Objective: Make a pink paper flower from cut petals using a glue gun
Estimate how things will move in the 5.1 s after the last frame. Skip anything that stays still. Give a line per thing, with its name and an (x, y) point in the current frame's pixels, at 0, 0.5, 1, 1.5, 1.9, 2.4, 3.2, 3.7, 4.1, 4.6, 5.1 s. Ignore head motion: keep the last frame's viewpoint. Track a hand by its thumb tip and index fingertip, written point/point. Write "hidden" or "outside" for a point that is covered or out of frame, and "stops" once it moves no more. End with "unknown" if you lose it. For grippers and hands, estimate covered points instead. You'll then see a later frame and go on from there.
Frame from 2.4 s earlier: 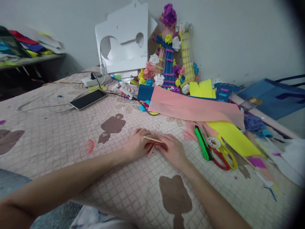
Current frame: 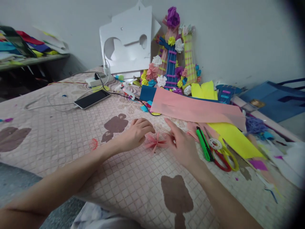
left hand: (143, 134)/(155, 135) (151, 151)/(156, 146) (154, 152)/(154, 152) (155, 153)/(154, 155) (156, 154)/(156, 155) (157, 153)/(157, 152) (157, 154)/(158, 154) (153, 149)/(159, 143) (155, 147)/(159, 141) (154, 141)/(156, 142) (155, 155)/(161, 153)
right hand: (165, 135)/(162, 124) (165, 153)/(162, 152) (162, 153)/(160, 153) (158, 157)/(157, 152) (159, 155)/(159, 154) (160, 157)/(159, 155) (162, 157)/(160, 158) (163, 158)/(160, 158) (164, 158)/(161, 158) stops

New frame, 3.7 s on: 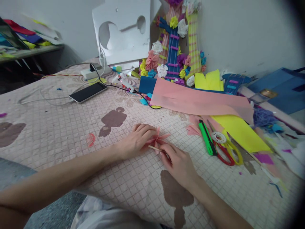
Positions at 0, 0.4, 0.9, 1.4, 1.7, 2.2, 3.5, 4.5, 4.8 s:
left hand: (152, 143)/(158, 138) (155, 142)/(159, 135) (154, 135)/(156, 137) (154, 150)/(160, 148) (157, 149)/(160, 149) (157, 147)/(157, 149) stops

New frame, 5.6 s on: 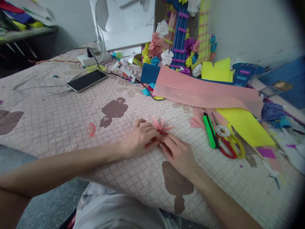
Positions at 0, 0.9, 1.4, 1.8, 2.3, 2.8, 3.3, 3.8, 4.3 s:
thin wooden stick: hidden hidden hidden hidden hidden hidden hidden (161, 141) (175, 141)
right hand: (163, 145)/(161, 145) (161, 144)/(160, 143) (162, 144)/(160, 142) (162, 144)/(159, 143) (162, 143)/(158, 141) (162, 143)/(159, 142) (161, 143)/(159, 143) (158, 146)/(163, 150) (155, 150)/(156, 151)

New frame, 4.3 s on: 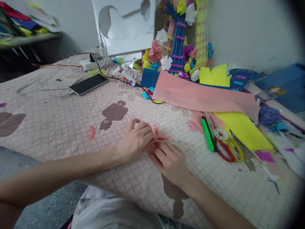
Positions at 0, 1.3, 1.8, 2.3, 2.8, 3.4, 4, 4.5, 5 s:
pink paper flower: (157, 137) (158, 141) (157, 142) (158, 142) (157, 143) (157, 143) (156, 143) (155, 145) (155, 146)
thin wooden stick: (174, 144) (154, 148) (156, 148) (157, 150) (158, 148) (165, 148) (175, 147) hidden hidden
left hand: (154, 139)/(152, 141) (149, 144)/(155, 144) (154, 140)/(154, 138) (155, 143)/(154, 141) (155, 147)/(152, 148) (155, 147)/(152, 147) (153, 146)/(150, 148) (154, 148)/(150, 148) (154, 148)/(152, 148)
right hand: (154, 153)/(155, 153) (158, 150)/(157, 151) (160, 150)/(158, 149) (161, 153)/(158, 152) (161, 151)/(158, 150) (162, 151)/(160, 150) (154, 158)/(154, 159) (159, 152)/(159, 151) (158, 152)/(158, 152)

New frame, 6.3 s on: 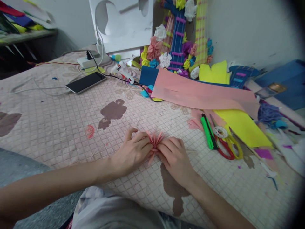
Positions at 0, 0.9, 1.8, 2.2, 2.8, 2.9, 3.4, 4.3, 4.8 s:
pink paper flower: (155, 146) (155, 145) (156, 146) (155, 146) (156, 145) (156, 145) (156, 145) (141, 134) (133, 129)
thin wooden stick: (190, 151) (155, 148) (158, 150) (157, 149) (160, 150) (161, 150) (197, 139) (186, 131) (186, 131)
left hand: (153, 150)/(151, 151) (153, 148)/(153, 149) (154, 149)/(153, 151) (155, 148)/(151, 152) (154, 148)/(153, 150) (154, 147)/(153, 150) (153, 147)/(152, 150) (136, 136)/(138, 138) (128, 128)/(130, 131)
right hand: (158, 151)/(156, 152) (158, 149)/(157, 150) (160, 152)/(158, 151) (157, 150)/(156, 152) (167, 152)/(163, 153) (169, 152)/(166, 154) (194, 138)/(192, 137) (156, 131)/(152, 132) (131, 82)/(132, 80)

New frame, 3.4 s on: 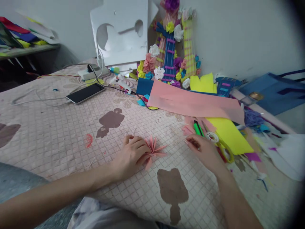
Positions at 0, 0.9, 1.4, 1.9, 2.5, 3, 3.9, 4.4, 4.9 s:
pink paper flower: (152, 151) (139, 142) (133, 138) stops
thin wooden stick: (191, 144) (180, 138) stops
white glue gun: (124, 85) (124, 85) (124, 85) (121, 74) (159, 114) (162, 129) (162, 113) (163, 113) (161, 110)
left hand: (150, 154)/(149, 157) (134, 144)/(135, 146) (127, 136)/(128, 139) (127, 135)/(128, 139) (128, 137)/(132, 136) (128, 136)/(131, 138) (133, 118)/(134, 112) (132, 116)/(134, 112) (113, 108)/(111, 112)
right hand: (188, 143)/(186, 143) (153, 139)/(149, 139) (129, 93)/(130, 91) (122, 82)/(124, 83) (154, 121)/(155, 119) (157, 132)/(162, 133) (157, 118)/(159, 122) (159, 119)/(159, 121) (156, 114)/(157, 117)

